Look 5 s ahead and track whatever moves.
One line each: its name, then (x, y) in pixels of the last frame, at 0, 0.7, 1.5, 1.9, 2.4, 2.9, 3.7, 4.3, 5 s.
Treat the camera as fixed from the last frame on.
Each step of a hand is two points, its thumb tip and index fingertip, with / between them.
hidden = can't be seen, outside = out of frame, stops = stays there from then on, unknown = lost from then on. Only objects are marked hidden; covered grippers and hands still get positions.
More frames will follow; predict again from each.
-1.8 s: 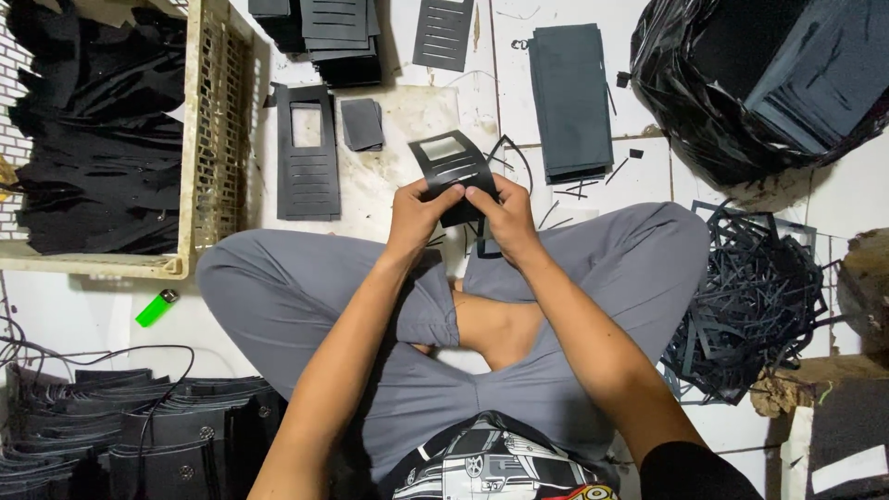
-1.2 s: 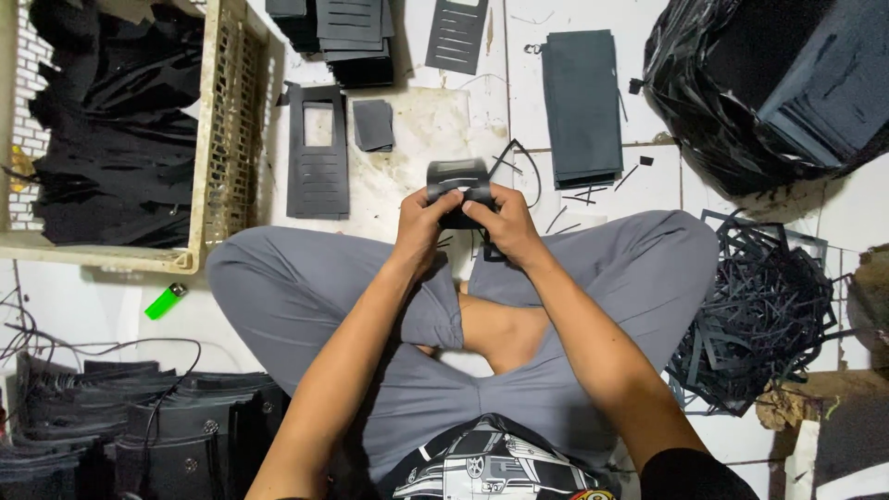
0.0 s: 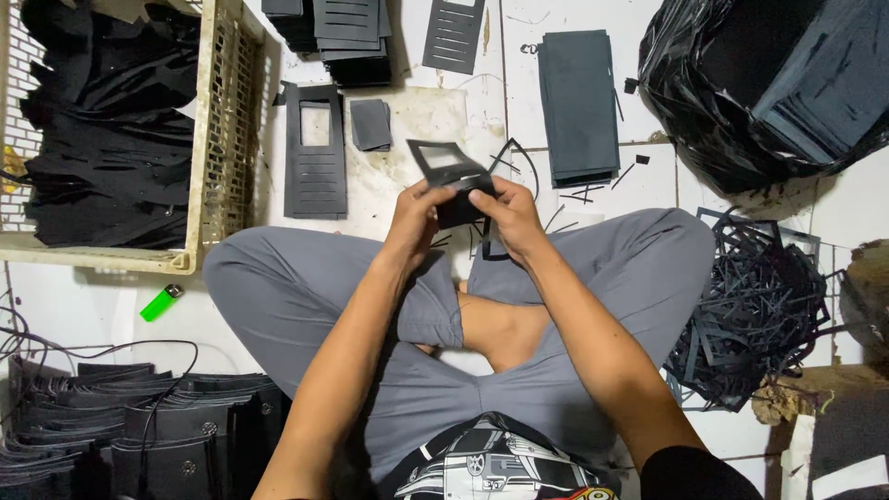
left hand: (457, 186)/(455, 181) (459, 201)/(455, 166) (446, 186)/(444, 167) (465, 187)/(463, 183) (461, 197)/(464, 200) (457, 184)/(460, 181) (446, 199)/(442, 209) (461, 192)/(460, 191) (460, 194)/(459, 201)
right hand: (468, 194)/(466, 185) (475, 185)/(475, 185) (493, 175)/(478, 183) (473, 193)/(473, 195) (464, 203)/(465, 203) (470, 193)/(463, 187) (503, 168)/(496, 172) (468, 190)/(472, 176) (463, 199)/(462, 203)

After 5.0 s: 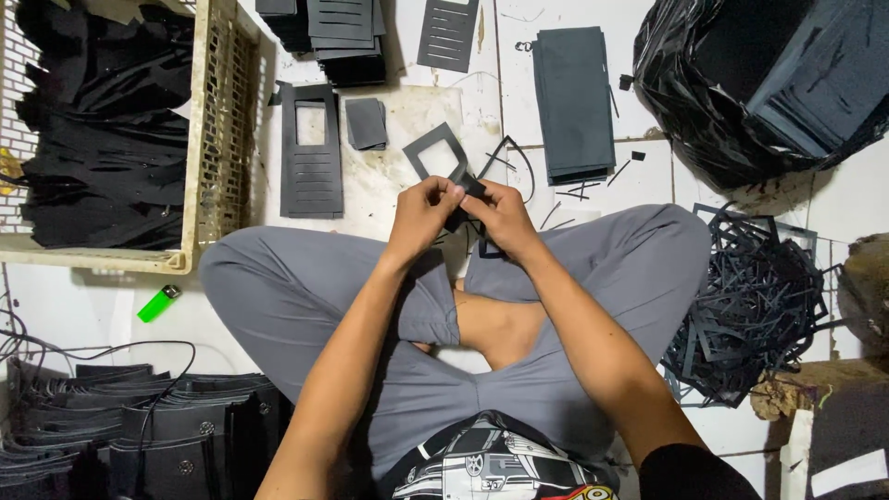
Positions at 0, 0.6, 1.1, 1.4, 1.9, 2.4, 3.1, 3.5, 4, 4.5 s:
black slotted wallet panel with window: (450, 172) (449, 175) (454, 163) (454, 161) (447, 163) (455, 156) (305, 162) stops
thin black frame-shaped offcut: (506, 183) (506, 183) (506, 183) (506, 183) (506, 183) (506, 183) (506, 183) (506, 183) (490, 199) (471, 194)
left hand: (457, 194)/(457, 200) (450, 191)/(457, 200) (460, 189)/(457, 189) (441, 175)/(445, 181) (411, 148)/(441, 173) (419, 182)/(425, 171) (250, 188)/(249, 178) (345, 200)/(345, 182) (424, 209)/(421, 187) (446, 228)/(451, 223)
right hand: (461, 199)/(459, 202) (461, 209)/(461, 211) (472, 189)/(461, 188) (489, 174)/(479, 173) (468, 193)/(459, 199) (475, 186)/(472, 161) (341, 180)/(350, 173) (492, 195)/(486, 184) (489, 223)/(495, 189) (468, 233)/(458, 214)

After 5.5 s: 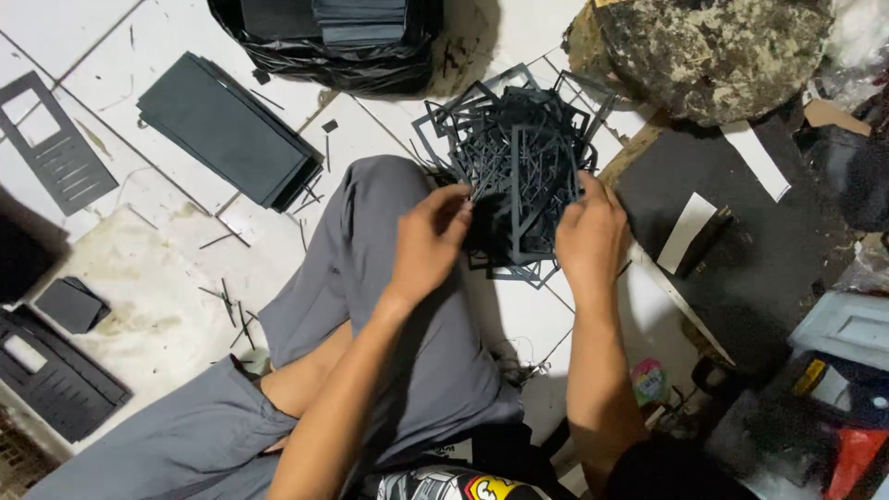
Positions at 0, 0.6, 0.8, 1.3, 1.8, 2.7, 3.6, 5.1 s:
black slotted wallet panel with window: (228, 129) (228, 129) (215, 139) (210, 136) (170, 318) (220, 307) (213, 300) (232, 312)
small dark rectangular cutout: hidden hidden hidden hidden hidden (155, 283) (31, 319) (31, 319)
left hand: (469, 212)/(470, 191) (217, 208)/(193, 195) (218, 204)/(197, 184) (185, 216)/(168, 206) (98, 398)/(70, 345) (107, 320)/(148, 316) (85, 333)/(121, 323) (147, 330)/(142, 323)
right hand: (581, 208)/(580, 175) (242, 148)/(238, 142) (251, 155)/(248, 136) (217, 173)/(207, 148) (165, 368)/(156, 340) (125, 305)/(141, 301) (53, 303)/(35, 282) (147, 288)/(148, 293)

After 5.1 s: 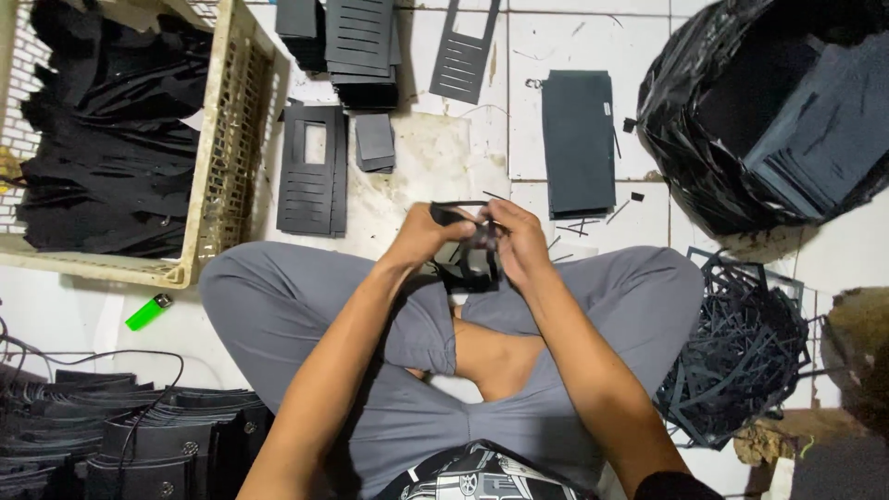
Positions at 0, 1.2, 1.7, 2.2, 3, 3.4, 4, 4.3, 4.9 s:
black slotted wallet panel with window: (467, 250) (468, 247) (471, 255) (474, 257) (489, 228) (454, 201) (444, 193) (435, 187) (440, 172)
thin black frame-shaped offcut: hidden hidden hidden hidden (490, 218) (490, 218) (490, 218) (494, 219) (512, 220)
left hand: (474, 230)/(468, 220) (447, 195)/(454, 215) (449, 202)/(452, 209) (461, 205)/(467, 218) (487, 233)/(474, 244) (479, 211)/(462, 202) (450, 204)/(441, 202) (453, 201)/(441, 199) (460, 211)/(444, 198)
right hand: (494, 204)/(487, 205) (466, 212)/(465, 221) (469, 218)/(467, 222) (467, 225)/(468, 233) (530, 174)/(540, 134) (486, 212)/(484, 237) (475, 237)/(471, 221) (483, 232)/(480, 220) (478, 216)/(486, 228)

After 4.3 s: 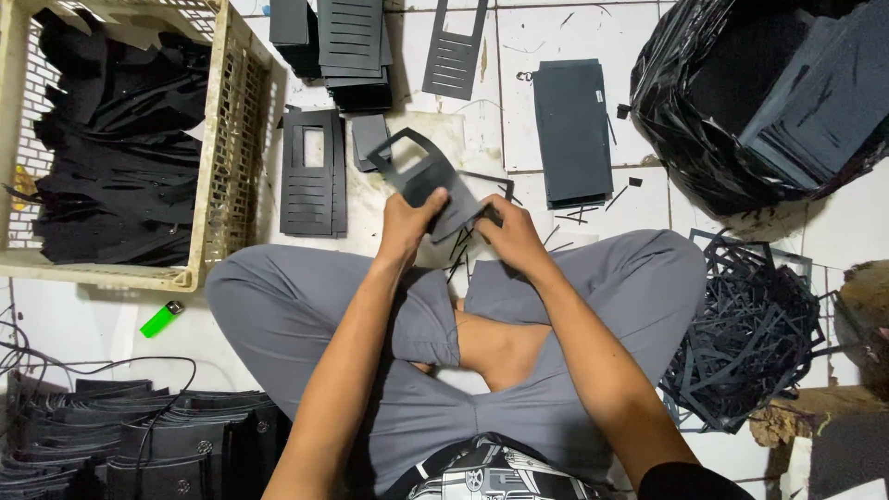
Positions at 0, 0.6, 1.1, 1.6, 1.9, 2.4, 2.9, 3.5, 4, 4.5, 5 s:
black slotted wallet panel with window: (429, 185) (433, 170) (421, 173) (405, 163) (429, 189) (426, 196) (441, 212) (464, 194) (464, 174) (460, 184) (445, 183)
thin black frame-shaped offcut: (481, 211) (493, 209) (484, 211) (485, 221) (511, 211) outside hidden hidden hidden hidden hidden
left hand: (447, 197)/(436, 196) (455, 207)/(439, 195) (435, 182)/(429, 175) (415, 167)/(416, 163) (433, 185)/(428, 183) (427, 204)/(423, 198) (431, 222)/(435, 215) (436, 203)/(443, 199) (446, 187)/(454, 192) (456, 200)/(460, 209) (447, 183)/(449, 208)
right hand: (479, 227)/(475, 215) (471, 211)/(479, 222) (462, 232)/(459, 228) (435, 258)/(453, 271) (480, 235)/(485, 230) outside (731, 361)/(734, 356) (478, 195)/(481, 192) (477, 190)/(504, 164) (477, 189)/(476, 185) (464, 196)/(462, 193)

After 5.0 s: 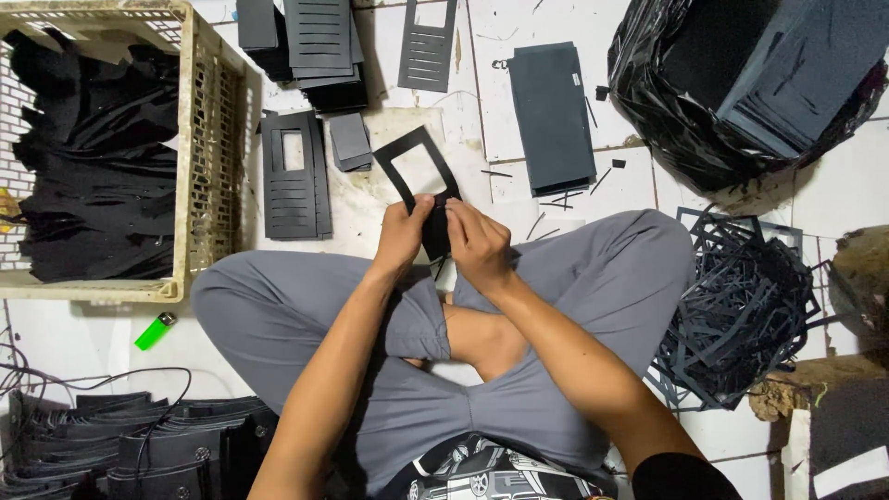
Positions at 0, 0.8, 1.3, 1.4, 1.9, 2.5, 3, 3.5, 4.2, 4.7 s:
black slotted wallet panel with window: (428, 194) (426, 192) (429, 210) (431, 206) (448, 184) (435, 208) (434, 200) (434, 210) (425, 207) (427, 197)
left hand: (430, 194)/(434, 218) (438, 199)/(435, 210) (427, 193)/(429, 204) (427, 192)/(428, 202) (432, 196)/(438, 201) (433, 201)/(430, 207) stops
right hand: (446, 207)/(445, 204) (452, 209)/(453, 208) (436, 216)/(433, 216) (442, 212)/(437, 210) (458, 199)/(454, 197) (435, 217)/(436, 222) (436, 216)/(439, 222) (440, 215)/(437, 212) (437, 208)/(435, 201) (474, 192)/(475, 192)

